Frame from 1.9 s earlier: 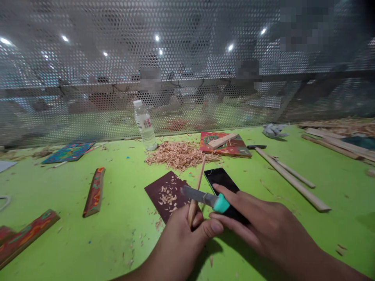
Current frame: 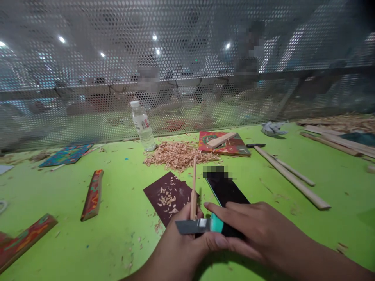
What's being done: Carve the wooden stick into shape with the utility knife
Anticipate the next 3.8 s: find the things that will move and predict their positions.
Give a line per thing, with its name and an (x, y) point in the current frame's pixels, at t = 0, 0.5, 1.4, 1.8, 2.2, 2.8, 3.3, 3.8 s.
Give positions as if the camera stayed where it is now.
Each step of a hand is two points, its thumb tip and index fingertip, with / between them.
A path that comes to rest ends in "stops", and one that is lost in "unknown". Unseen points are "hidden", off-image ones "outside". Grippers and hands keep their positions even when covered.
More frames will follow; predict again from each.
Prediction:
black and teal utility knife: (216, 224) (220, 205) (216, 216) (217, 212) (223, 202) (226, 200) (236, 192) (235, 197)
left hand: (233, 241)/(221, 212) (225, 225)/(218, 220) (227, 226)/(220, 218) (218, 213)/(213, 231) (216, 211)/(215, 225) (213, 208)/(214, 224) (191, 197)/(207, 228) (189, 190)/(213, 203)
right hand: (217, 238)/(204, 210) (223, 221)/(211, 192) (214, 231)/(203, 199) (215, 235)/(207, 197) (221, 221)/(211, 187) (221, 218)/(213, 184) (228, 202)/(219, 189) (232, 201)/(231, 223)

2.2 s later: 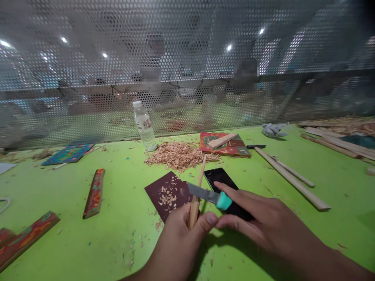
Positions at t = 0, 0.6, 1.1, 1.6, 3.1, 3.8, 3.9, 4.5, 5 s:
partly carved wooden stick: (196, 201) (196, 199) (198, 202) (192, 195) (188, 192) (185, 192) (188, 195) (194, 200) (196, 201)
black and teal utility knife: (223, 201) (226, 199) (236, 192) (235, 196) (225, 211) (226, 202) (225, 200) (215, 221) (216, 224)
left hand: (216, 210)/(216, 224) (214, 207)/(214, 223) (192, 196)/(207, 227) (190, 189)/(213, 202) (205, 202)/(199, 206) (207, 198)/(200, 208) (206, 201)/(201, 211) (228, 237)/(206, 221) (223, 232)/(217, 222)
right hand: (222, 220)/(211, 187) (222, 216)/(214, 184) (229, 202)/(220, 188) (233, 200)/(231, 222) (221, 213)/(218, 229) (222, 208)/(216, 212) (221, 206)/(216, 205) (213, 236)/(211, 227) (218, 239)/(208, 219)

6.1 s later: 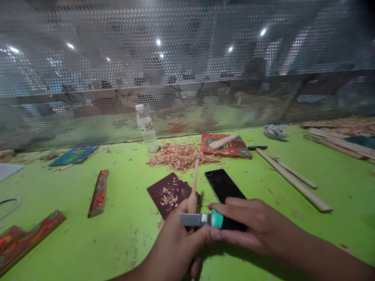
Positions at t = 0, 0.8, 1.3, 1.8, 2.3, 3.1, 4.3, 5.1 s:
black and teal utility knife: (217, 220) (218, 201) (216, 221) (217, 209) (219, 221) (225, 199) (217, 213) (219, 216)
left hand: (225, 226)/(203, 219) (212, 209)/(207, 221) (228, 238)/(224, 221) (216, 219)/(216, 223) (230, 230)/(226, 207) (213, 214)/(214, 218) (215, 217)/(217, 222) (217, 221)/(217, 219)
right hand: (215, 235)/(207, 217) (220, 215)/(212, 196) (223, 235)/(208, 212) (221, 224)/(210, 201) (218, 231)/(212, 221) (223, 210)/(214, 188) (223, 228)/(208, 206) (221, 229)/(210, 215)

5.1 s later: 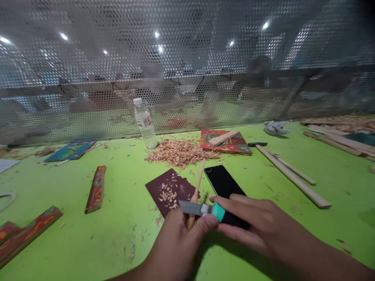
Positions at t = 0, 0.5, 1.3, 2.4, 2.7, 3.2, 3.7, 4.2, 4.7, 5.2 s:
partly carved wooden stick: (195, 199) (192, 203) (193, 198) (192, 201) (189, 193) (196, 172) (193, 181) (192, 230) (192, 225) (191, 222)
black and teal utility knife: (218, 212) (221, 203) (215, 208) (224, 197) (232, 198) (242, 181) (238, 179) (237, 198) (230, 190) (216, 215)
left hand: (217, 217)/(216, 215) (221, 223)/(215, 216) (216, 213)/(214, 219) (217, 217)/(209, 220) (189, 188)/(204, 205) (221, 221)/(216, 247) (157, 159)/(168, 147) (229, 252)/(224, 240) (233, 236)/(219, 231) (223, 224)/(208, 231)
right hand: (220, 226)/(209, 211) (220, 216)/(209, 195) (221, 221)/(208, 200) (220, 208)/(214, 190) (211, 219)/(224, 217) (221, 191)/(222, 191) (221, 188)/(221, 190) (220, 213)/(218, 210) (217, 202)/(221, 200) (218, 226)/(217, 225)

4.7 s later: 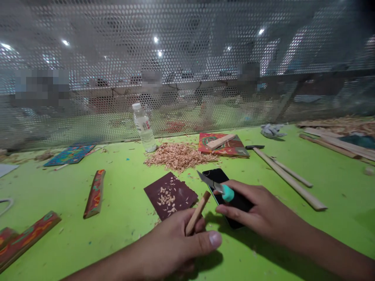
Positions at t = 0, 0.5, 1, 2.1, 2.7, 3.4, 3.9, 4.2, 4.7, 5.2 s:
partly carved wooden stick: (190, 229) (189, 226) (189, 225) (188, 224) (188, 224) (186, 223) (186, 221) (186, 222) (185, 224) (187, 225)
black and teal utility knife: (227, 194) (215, 219) (213, 219) (216, 213) (217, 206) (213, 217) (214, 211) (226, 185) (219, 200) (216, 216)
left hand: (229, 239)/(216, 235) (220, 227)/(206, 235) (216, 219)/(209, 237) (214, 222)/(211, 205) (211, 222)/(202, 200) (211, 216)/(211, 220) (207, 207)/(204, 223) (202, 204)/(202, 214) (207, 207)/(204, 212) (207, 211)/(208, 209)
right hand: (214, 206)/(218, 203) (216, 229)/(215, 229) (212, 230)/(210, 222) (216, 223)/(212, 217) (217, 217)/(210, 207) (214, 230)/(206, 208) (217, 215)/(212, 195) (224, 191)/(220, 179) (219, 208)/(210, 191) (214, 227)/(204, 205)

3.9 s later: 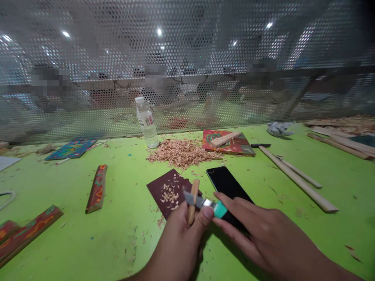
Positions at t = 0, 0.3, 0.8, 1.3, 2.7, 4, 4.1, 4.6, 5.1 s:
partly carved wooden stick: (190, 219) (190, 220) (189, 222) (191, 223) (190, 226) (192, 226) (193, 222) (191, 227) (193, 227)
black and teal utility knife: (220, 210) (232, 183) (225, 199) (221, 215) (224, 207) (233, 187) (231, 189) (228, 198) (222, 215)
left hand: (213, 206)/(209, 222) (207, 202)/(207, 213) (213, 206)/(209, 210) (213, 210)/(213, 207) (223, 216)/(217, 230) (214, 208)/(205, 232) (213, 207)/(201, 234) (222, 217)/(204, 236) (225, 214)/(221, 219)
right hand: (224, 215)/(217, 194) (231, 189)/(225, 177) (225, 207)/(215, 189) (220, 227)/(209, 203) (224, 217)/(211, 193) (232, 191)/(222, 175) (230, 194)/(220, 177) (227, 206)/(215, 184) (221, 224)/(207, 198)

